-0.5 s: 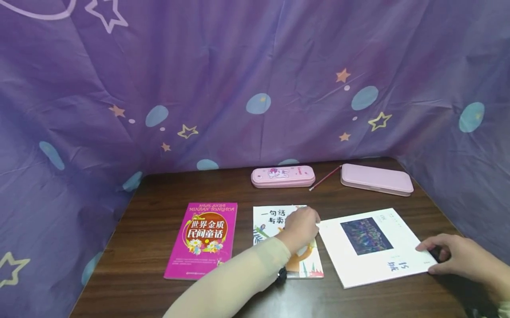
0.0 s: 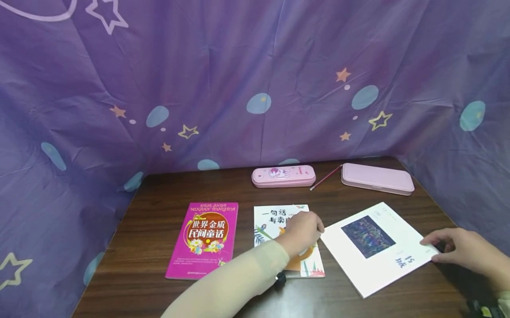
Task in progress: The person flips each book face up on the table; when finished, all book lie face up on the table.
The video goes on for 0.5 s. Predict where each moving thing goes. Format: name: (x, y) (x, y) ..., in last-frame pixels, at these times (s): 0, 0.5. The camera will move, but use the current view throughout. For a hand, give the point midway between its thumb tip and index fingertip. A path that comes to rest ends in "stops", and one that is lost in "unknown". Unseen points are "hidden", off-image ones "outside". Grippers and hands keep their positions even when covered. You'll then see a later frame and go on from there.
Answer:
left hand: (326, 229) (333, 244)
right hand: (429, 248) (422, 232)

